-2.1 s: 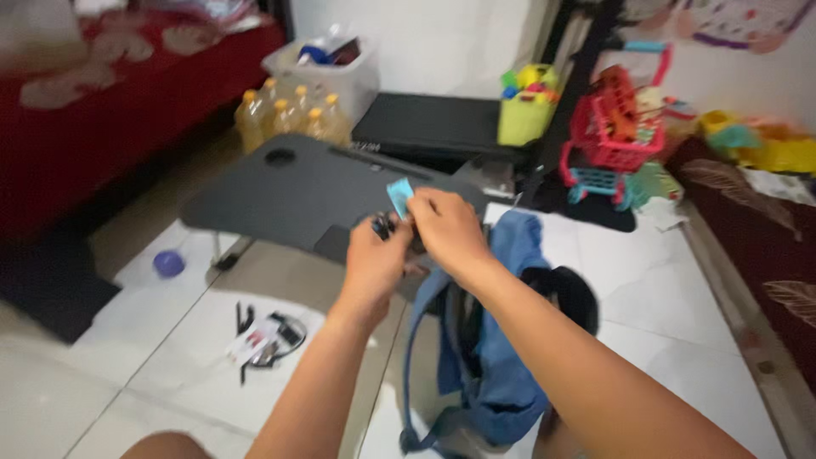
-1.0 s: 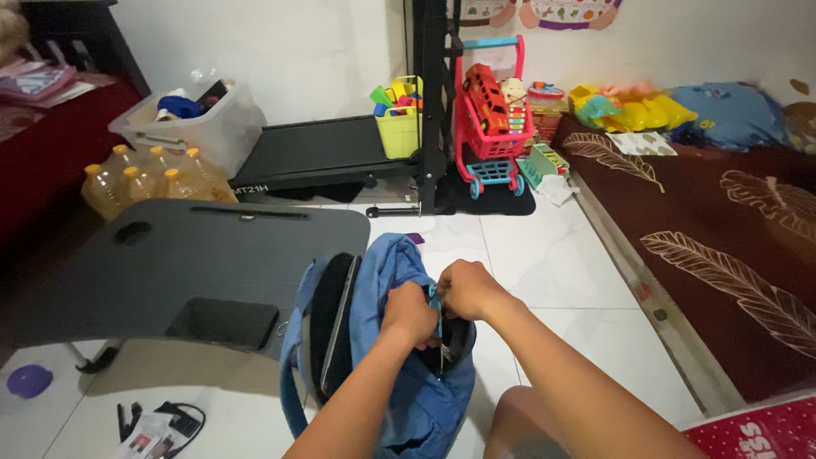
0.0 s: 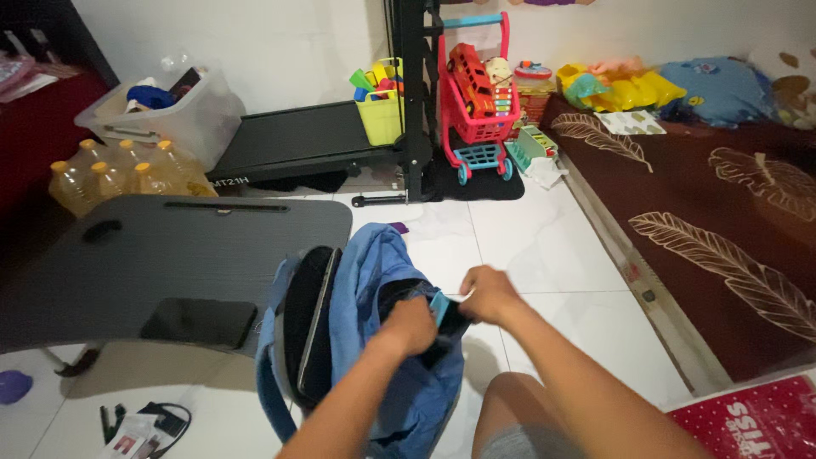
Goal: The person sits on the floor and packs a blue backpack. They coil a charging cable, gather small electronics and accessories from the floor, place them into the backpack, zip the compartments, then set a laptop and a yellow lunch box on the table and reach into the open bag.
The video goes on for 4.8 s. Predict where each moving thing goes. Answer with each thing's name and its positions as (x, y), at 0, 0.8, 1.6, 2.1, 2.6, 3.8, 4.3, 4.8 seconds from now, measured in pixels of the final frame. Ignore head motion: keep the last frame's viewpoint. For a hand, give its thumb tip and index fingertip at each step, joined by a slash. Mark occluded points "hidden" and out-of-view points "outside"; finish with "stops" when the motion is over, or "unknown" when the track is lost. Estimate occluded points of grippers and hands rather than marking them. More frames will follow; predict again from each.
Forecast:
blue backpack: (370, 344) (367, 342) (368, 340) (370, 338) (373, 337) (378, 322) stops
white printed cards: (130, 439) (130, 439) (130, 439) (130, 439) (130, 439) (130, 439) (130, 439) (120, 424)
left hand: (433, 313)/(423, 312) (427, 303)/(421, 300) (436, 322)/(431, 325) (436, 328)/(449, 325) (440, 320)/(437, 315) (130, 265)/(142, 251) (80, 432)/(59, 435) (123, 451)/(98, 429)
right hand: (464, 309)/(467, 296) (439, 285)/(440, 298) (444, 306)/(445, 307) (461, 303)/(456, 302) (453, 310)/(448, 307) (127, 259)/(138, 228) (89, 423)/(116, 389) (139, 434)/(144, 402)

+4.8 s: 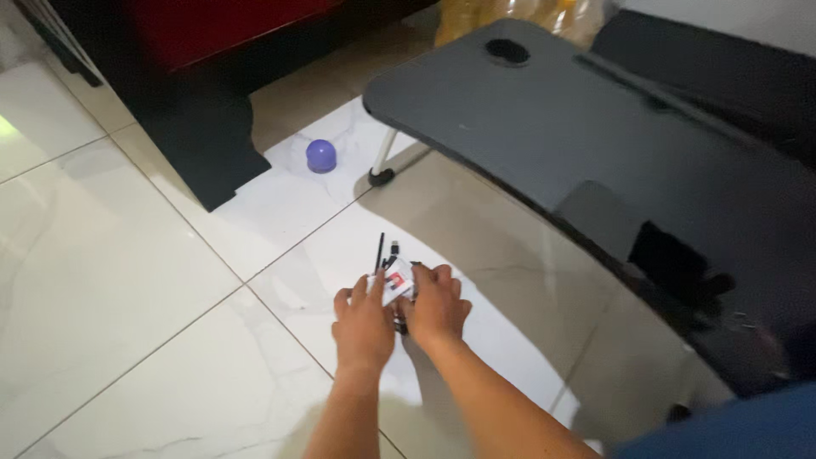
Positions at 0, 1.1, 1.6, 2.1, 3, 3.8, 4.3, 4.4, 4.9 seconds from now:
white printed cards: (395, 280) (382, 286) (373, 276) (345, 296) (357, 301) (375, 278) (389, 297) (401, 294) (469, 225)
black pens: (380, 255) (380, 255) (380, 255) (380, 255) (367, 266) (420, 248) (433, 211) (421, 224) (492, 168)
black USB hub with cable: (405, 306) (405, 306) (405, 306) (405, 306) (405, 306) (406, 330) (432, 349) (431, 351) (442, 355)
left hand: (387, 311)/(378, 271) (359, 320)/(350, 287) (354, 314)/(339, 273) (353, 296)/(345, 294) (352, 303)/(343, 276) (383, 295)/(381, 265) (355, 248)/(397, 250) (370, 241)/(392, 228) (482, 223)/(505, 237)
right hand: (403, 304)/(419, 272) (386, 316)/(398, 287) (393, 273)/(397, 257) (376, 298)/(371, 306) (375, 285)/(388, 282) (423, 269)/(430, 265) (431, 222)/(426, 228) (428, 246)/(423, 249) (544, 207)/(544, 201)

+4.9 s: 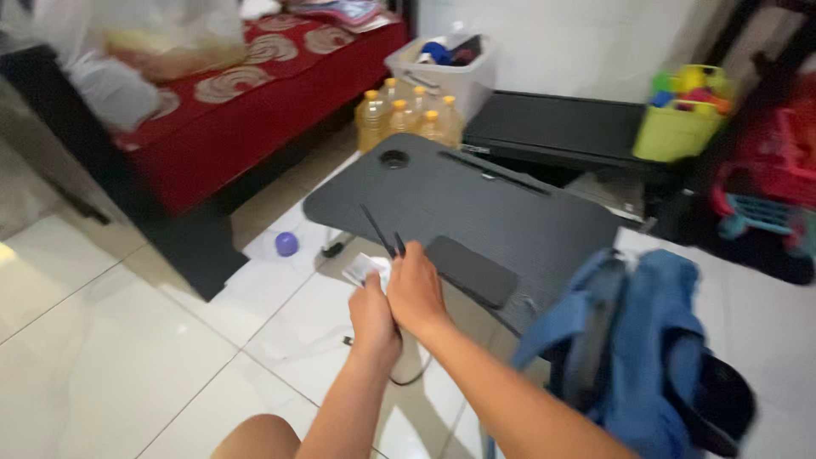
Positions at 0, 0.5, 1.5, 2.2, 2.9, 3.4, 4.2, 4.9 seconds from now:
blue backpack: (637, 357) (637, 357) (607, 376) (603, 374) stops
white printed cards: (367, 270) (537, 246) (672, 336) (674, 356) hidden hidden hidden hidden
black pens: (384, 236) (631, 203) (756, 337) (723, 369) hidden hidden hidden hidden
left hand: (371, 268)/(389, 273) (522, 215)/(516, 198) (678, 334)/(665, 335) (676, 342)/(675, 324) (685, 370)/(675, 366) (685, 345)/(678, 361) (674, 349)/(647, 341) (637, 350)/(637, 348)
right hand: (397, 255)/(403, 251) (587, 175)/(566, 223) (694, 342)/(704, 349) (705, 383)/(703, 371) (730, 383)/(718, 378) (691, 342)/(707, 384) (691, 352)/(703, 348) (670, 363)/(671, 357)

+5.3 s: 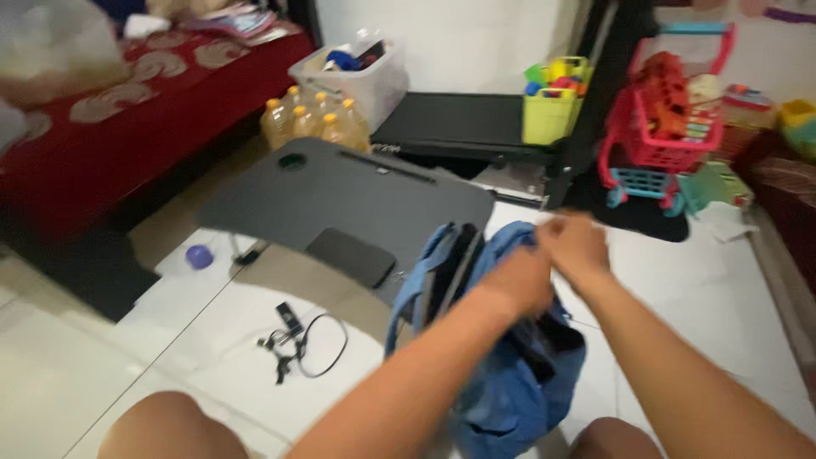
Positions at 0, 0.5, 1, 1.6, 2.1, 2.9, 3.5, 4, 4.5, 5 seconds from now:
blue backpack: (491, 342) (491, 342) (491, 342) (491, 342) (491, 342) (491, 342) (491, 342) (476, 340) (475, 331) (469, 333)
black USB hub with cable: (301, 342) (301, 342) (307, 324) (314, 320) (312, 324) (258, 285) (356, 240) (486, 227) (514, 272) (506, 284)
left hand: (540, 281)/(543, 272) (284, 271)/(278, 262) (295, 326)/(256, 319) (299, 319)/(284, 312) (307, 333)/(295, 329) (265, 238)/(295, 237) (313, 222)/(341, 214) (475, 198)/(496, 221) (555, 310)/(542, 303) (548, 290)/(551, 282)
right hand: (540, 226)/(545, 231) (297, 264)/(299, 257) (303, 367)/(320, 344) (316, 365)/(322, 342) (310, 360)/(317, 335) (287, 262)/(284, 257) (407, 253)/(408, 238) (548, 332)/(514, 309) (577, 338)/(620, 346) (514, 294)/(519, 280)

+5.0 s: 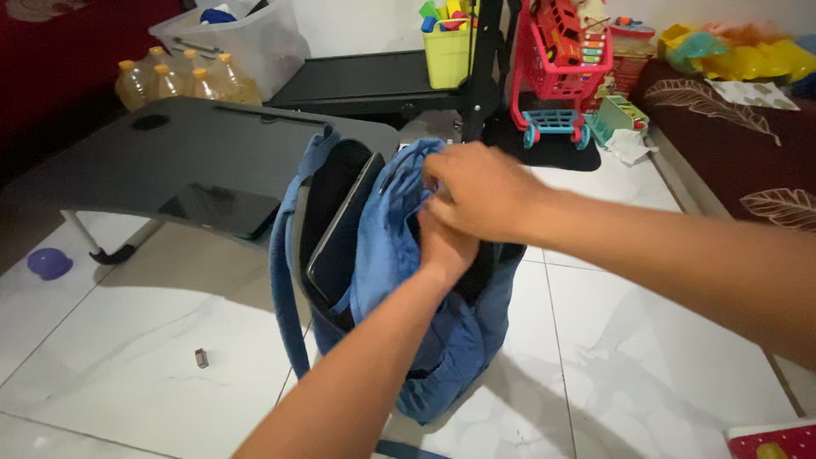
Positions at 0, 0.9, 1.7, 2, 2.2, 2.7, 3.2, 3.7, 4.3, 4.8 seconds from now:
blue backpack: (402, 274) (424, 278) (452, 234) stops
small metal adapter: (200, 358) (200, 358) (200, 358) (200, 358) (200, 358) (202, 307) hidden hidden (222, 169) (195, 164)
left hand: (476, 206)/(479, 198) (438, 209)/(442, 204) (222, 136)/(199, 164) (183, 254)/(184, 268) (211, 306)/(198, 308) (238, 309)/(226, 307) (155, 212)/(177, 216) (209, 168)/(222, 173) (266, 175)/(266, 179) (247, 162)/(251, 170)
right hand: (435, 202)/(439, 190) (448, 196)/(459, 202) (232, 154)/(236, 137) (175, 241)/(167, 226) (212, 306)/(206, 291) (239, 311)/(240, 299) (192, 220)/(190, 216) (268, 185)/(301, 161) (276, 183)/(303, 181) (292, 172)/(311, 178)

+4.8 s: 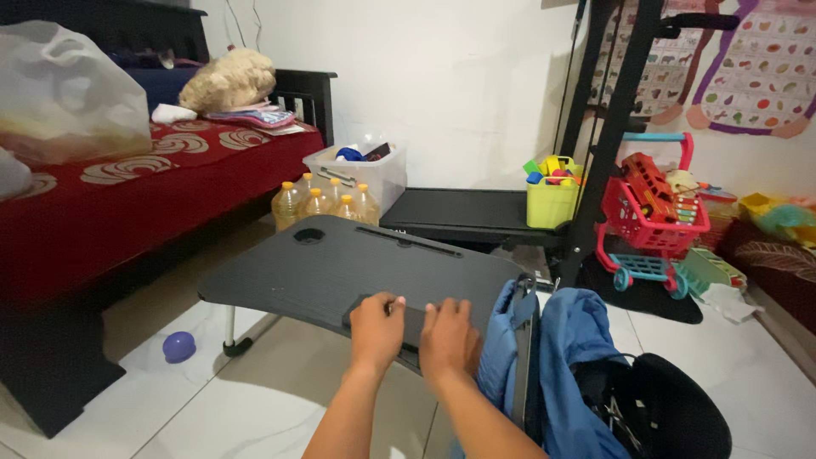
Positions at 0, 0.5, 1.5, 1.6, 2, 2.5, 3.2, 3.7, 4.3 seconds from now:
blue backpack: (587, 376) (587, 376) (540, 419) (533, 418) (532, 416) (542, 416) (557, 402) stops
black smartphone: (408, 326) (408, 326) (408, 326) (408, 326) (408, 326) (408, 326) (408, 326) (408, 326) (382, 317)
left hand: (400, 297)/(397, 302) (398, 262)/(405, 263) (624, 380)/(614, 363) (631, 407)/(618, 375) (611, 421)/(613, 413) outside (553, 321)/(552, 310) (383, 288)/(389, 270) (374, 347)/(386, 298)
right hand: (432, 309)/(443, 315) (417, 229)/(410, 257) (615, 348)/(620, 337) (638, 379)/(619, 348) (632, 348)/(626, 353) (644, 414)/(640, 395) (535, 256)/(527, 283) (384, 266)/(379, 262) (393, 348)/(406, 322)

